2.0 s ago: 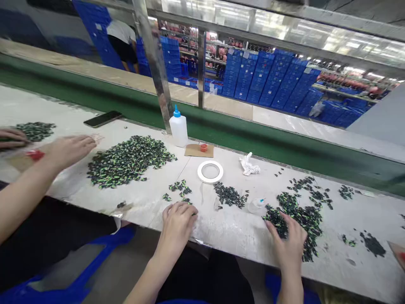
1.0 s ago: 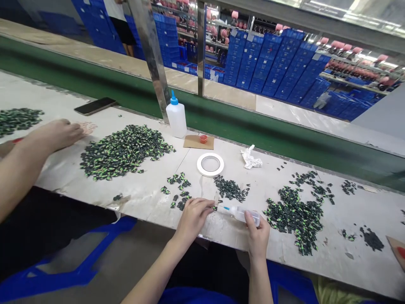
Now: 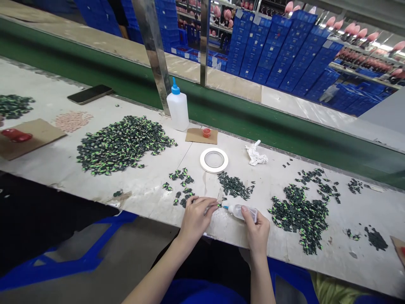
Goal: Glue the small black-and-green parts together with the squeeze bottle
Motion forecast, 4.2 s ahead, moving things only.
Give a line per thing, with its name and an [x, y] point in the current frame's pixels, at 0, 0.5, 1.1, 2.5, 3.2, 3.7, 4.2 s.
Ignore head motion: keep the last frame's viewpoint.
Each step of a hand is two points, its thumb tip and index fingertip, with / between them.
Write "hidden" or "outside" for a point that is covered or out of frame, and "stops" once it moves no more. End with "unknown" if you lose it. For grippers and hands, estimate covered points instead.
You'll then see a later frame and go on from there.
small squeeze bottle with blue needle tip: [244, 213] [244, 213] [263, 200] stops
small black-and-green part: [219, 205] [219, 205] hidden [224, 209] [227, 216] [234, 222] [236, 224]
small black piece: hidden hidden hidden [228, 212] [230, 217] [236, 223] [238, 224]
left hand: [216, 204]/[218, 203] [217, 204]/[219, 204] [224, 198]/[229, 202] [219, 207]/[225, 208] [225, 214]/[230, 218] [230, 223]/[232, 208] [233, 224]/[236, 208]
right hand: [243, 207]/[239, 214] [245, 207]/[243, 218] [254, 199]/[268, 195] [229, 214]/[228, 213] [231, 220]/[230, 220] [237, 224]/[237, 219] [238, 227]/[243, 217]

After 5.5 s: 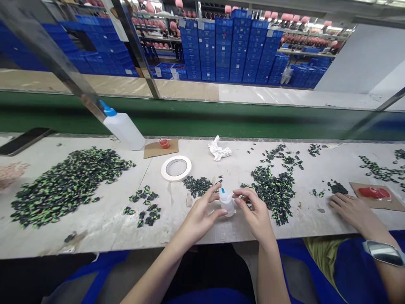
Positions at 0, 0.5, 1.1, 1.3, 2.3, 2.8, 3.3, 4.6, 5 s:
small squeeze bottle with blue needle tip: [227, 203] [221, 204] [206, 199] [204, 197] [207, 197] [198, 201] [207, 207] [212, 220] [215, 221]
short strip of used white tape: hidden hidden [219, 200] [217, 198] [222, 200] [243, 207] [269, 247] hidden hidden
left hand: [224, 210]/[223, 186] [223, 212]/[223, 193] [219, 202]/[207, 202] [216, 198]/[211, 196] [214, 199]/[207, 203] [201, 208]/[210, 202] [204, 213]/[211, 204] [210, 223]/[213, 215] [213, 224]/[216, 216]
right hand: [237, 197]/[231, 194] [231, 196]/[229, 201] [227, 202]/[225, 205] [223, 202]/[222, 206] [226, 203]/[224, 206] [247, 220]/[246, 226] [272, 258]/[270, 255] [274, 247]/[271, 248] [280, 250]/[286, 250]

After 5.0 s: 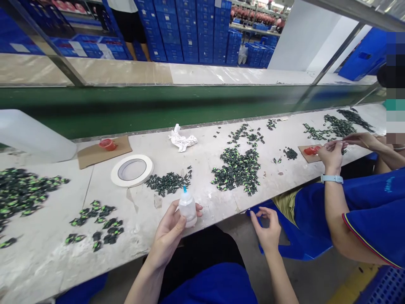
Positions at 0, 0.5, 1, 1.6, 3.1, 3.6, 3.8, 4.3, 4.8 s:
small squeeze bottle with blue needle tip: [187, 209] [183, 212] [174, 208] [173, 208] [170, 207] [169, 208] [169, 207] [167, 209] [160, 217]
left hand: [186, 212]/[190, 203] [176, 218]/[189, 204] [179, 215]/[177, 204] [176, 214]/[176, 204] [171, 212]/[175, 202] [175, 213]/[168, 207] [177, 212]/[166, 208] [168, 213]/[163, 216] [156, 222]/[163, 228]
right hand: [255, 213]/[259, 211] [205, 206]/[204, 202] [188, 204]/[186, 205] [185, 200]/[187, 204] [188, 199]/[184, 204] [184, 200]/[184, 201] [182, 199]/[183, 201] [173, 208]/[181, 199] [165, 218]/[170, 207]

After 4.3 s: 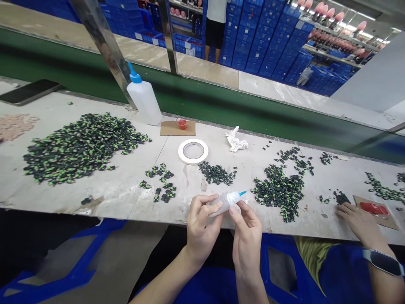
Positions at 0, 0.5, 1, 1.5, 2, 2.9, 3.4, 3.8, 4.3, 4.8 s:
small squeeze bottle with blue needle tip: [223, 203] [219, 208] [221, 204] [247, 198] [247, 202] stops
roll of white tape: [193, 151] [193, 151] [193, 151] [193, 151] [202, 161] [192, 205] [203, 252] outside [230, 301] [235, 281]
left hand: [222, 206]/[221, 208] [215, 210]/[220, 219] [217, 205]/[218, 212] [191, 180]/[208, 175] [191, 168]/[200, 167] [202, 223]/[205, 206] [181, 250]/[196, 239] [219, 271]/[225, 280] [225, 276]/[229, 270] [234, 253]/[235, 262]
right hand: [231, 206]/[233, 199] [226, 212]/[225, 202] [228, 207]/[228, 202] [239, 201]/[256, 191] [232, 218]/[236, 219] [218, 208]/[208, 213] [268, 223]/[251, 223] [276, 287]/[262, 285] [239, 263]/[237, 258] [245, 251]/[236, 249]

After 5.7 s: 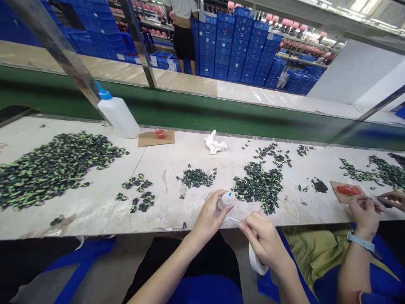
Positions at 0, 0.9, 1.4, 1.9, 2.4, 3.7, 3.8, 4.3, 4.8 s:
small squeeze bottle with blue needle tip: [226, 200] [220, 217] [216, 224] [205, 220] [200, 231] [195, 226] [195, 228] [189, 225] [181, 223]
roll of white tape: [258, 256] [243, 256] [242, 247] [234, 242] [229, 235] [227, 233] [227, 234] [214, 232] [219, 239]
left hand: [230, 204]/[229, 195] [221, 229]/[230, 223] [215, 231]/[216, 212] [217, 223]/[207, 209] [200, 232]/[208, 217] [196, 207]/[209, 218] [194, 207]/[209, 221] [191, 205]/[199, 205] [192, 210]/[196, 216]
right hand: [240, 224]/[248, 239] [230, 217]/[241, 238] [231, 222]/[231, 227] [227, 219]/[231, 233] [218, 213]/[224, 223] [213, 208]/[218, 218] [210, 209]/[217, 220] [202, 210]/[208, 220] [197, 221]/[206, 225]

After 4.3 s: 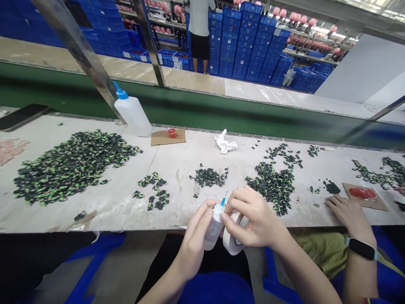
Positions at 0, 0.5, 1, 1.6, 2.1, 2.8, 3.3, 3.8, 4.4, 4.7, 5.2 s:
small squeeze bottle with blue needle tip: [214, 227] [208, 225] [207, 247] [126, 254] [16, 263] [120, 203] [179, 198] [200, 209] [256, 205] [257, 202] [211, 209]
roll of white tape: [235, 234] [239, 241] [249, 264] [266, 270] [224, 155] [204, 138] stops
left hand: [213, 207]/[218, 206] [216, 212]/[217, 218] [212, 227]/[214, 238] unknown
right hand: [224, 213]/[230, 222] [219, 223]/[227, 226] [220, 239]/[230, 252] [236, 250]/[258, 256] [218, 139]/[209, 120] [193, 122]/[190, 117] [178, 217]/[186, 184] [203, 218]/[200, 203] [262, 203]/[251, 204] [265, 198]/[255, 201] [219, 202]/[211, 204]

